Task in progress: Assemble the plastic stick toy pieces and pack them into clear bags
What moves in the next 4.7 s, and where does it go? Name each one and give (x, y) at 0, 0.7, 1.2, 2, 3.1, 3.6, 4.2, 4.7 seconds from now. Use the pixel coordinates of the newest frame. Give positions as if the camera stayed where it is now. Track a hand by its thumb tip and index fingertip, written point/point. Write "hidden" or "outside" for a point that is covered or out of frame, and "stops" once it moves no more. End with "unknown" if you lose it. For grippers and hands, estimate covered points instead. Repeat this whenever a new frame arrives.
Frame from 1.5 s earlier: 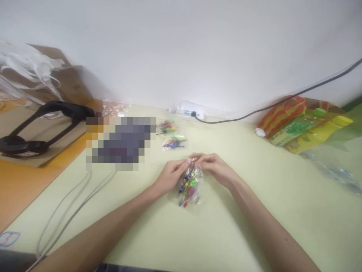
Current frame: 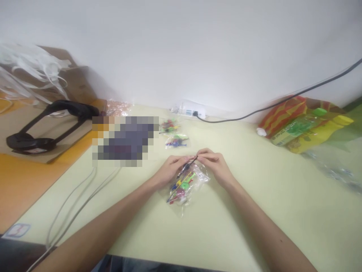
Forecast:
clear plastic bag: (186, 186) (179, 194) (179, 194) (178, 193) (177, 197) (177, 196) (177, 196) (185, 189)
bunch of colorful plastic stick pieces: (182, 188) (176, 195) (177, 195) (177, 196) (176, 198) (176, 197) (176, 197) (184, 191)
blue plastic stick piece: (174, 187) (170, 193) (169, 193) (169, 194) (169, 195) (169, 192) (168, 192) (177, 188)
left hand: (191, 158)/(197, 161) (193, 161)/(200, 166) (192, 160)/(199, 163) (192, 161)/(199, 163) (193, 161)/(198, 163) (192, 160)/(197, 162) (193, 161)/(198, 165) (188, 154)/(192, 155)
right hand: (197, 159)/(194, 159) (190, 171)/(187, 172) (189, 173)/(188, 175) (197, 181)/(195, 182) (196, 183)/(193, 181) (196, 185)/(195, 186) (194, 196)/(191, 196) (201, 178)/(202, 186)

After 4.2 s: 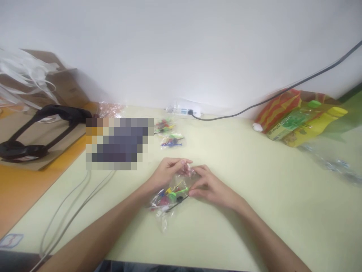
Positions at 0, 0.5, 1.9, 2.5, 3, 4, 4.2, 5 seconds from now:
clear plastic bag: (171, 197) (179, 190) (187, 189) (185, 157) (188, 154) (198, 165) (205, 165) (203, 162)
bunch of colorful plastic stick pieces: (170, 198) (178, 191) (187, 191) (184, 159) (180, 154) (186, 170) (186, 179) (190, 200)
yellow plastic stick piece: (170, 190) (177, 185) (184, 186) (186, 155) (186, 158) (188, 165) (189, 168) (197, 185)
blue plastic stick piece: (162, 194) (170, 189) hidden (178, 155) hidden hidden hidden (184, 184)
left hand: (187, 161)/(193, 165) (181, 154)/(186, 154) (189, 167)/(186, 164) (172, 151)/(173, 148) (180, 162)/(185, 151) (182, 179)/(188, 160) (178, 182)/(190, 166) (155, 187)/(191, 164)
right hand: (188, 196)/(186, 197) (195, 177)/(197, 185) (201, 168)/(208, 169) (199, 162)/(200, 165) (200, 162)/(203, 153) (216, 156)/(217, 152) (220, 153)/(219, 151) (217, 157)/(214, 153)

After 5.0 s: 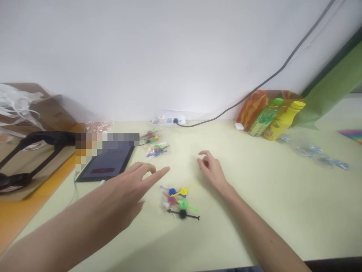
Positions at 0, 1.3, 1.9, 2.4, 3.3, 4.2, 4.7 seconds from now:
clear plastic bag: (188, 168) (183, 163) (184, 160) (182, 161) (180, 164) stops
bunch of colorful plastic stick pieces: (178, 206) (178, 206) (178, 206) (178, 206) (173, 213) (171, 222) (156, 258)
yellow plastic stick piece: (184, 192) (184, 192) (184, 192) (184, 192) (182, 193) (183, 184) (189, 193)
blue plastic stick piece: (172, 192) (172, 192) (172, 192) (172, 192) (168, 196) (174, 212) (174, 224)
left hand: (135, 199)/(168, 171) (178, 173)/(180, 154) (175, 173)/(178, 158) (174, 173)/(176, 173) (166, 190)/(169, 186) (176, 205)/(177, 203) (174, 194)/(177, 193)
right hand: (200, 160)/(199, 157) (196, 164)/(190, 154) (195, 169)/(190, 160) (193, 171)/(187, 167) (169, 213)/(166, 189) (190, 226)/(179, 223) (200, 204)/(195, 198)

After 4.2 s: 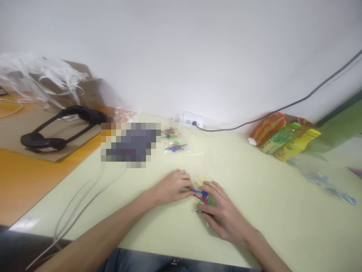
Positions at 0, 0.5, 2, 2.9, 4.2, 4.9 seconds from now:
bunch of colorful plastic stick pieces: (205, 200) (213, 212) stops
yellow plastic stick piece: (202, 178) (208, 186) (185, 168) (176, 185) hidden (176, 196)
blue plastic stick piece: (204, 194) (217, 197) (217, 197) (217, 197) (206, 182) (196, 175)
left hand: (195, 194)/(194, 193) (194, 184)/(195, 185) (186, 172)/(184, 165) (176, 187)/(179, 186) (203, 190)/(200, 179) (189, 173)/(186, 177)
right hand: (205, 215)/(196, 211) (219, 198)/(212, 192) (190, 172)/(188, 176) (180, 191)/(184, 200) (213, 185)/(213, 191) (212, 166)/(213, 176)

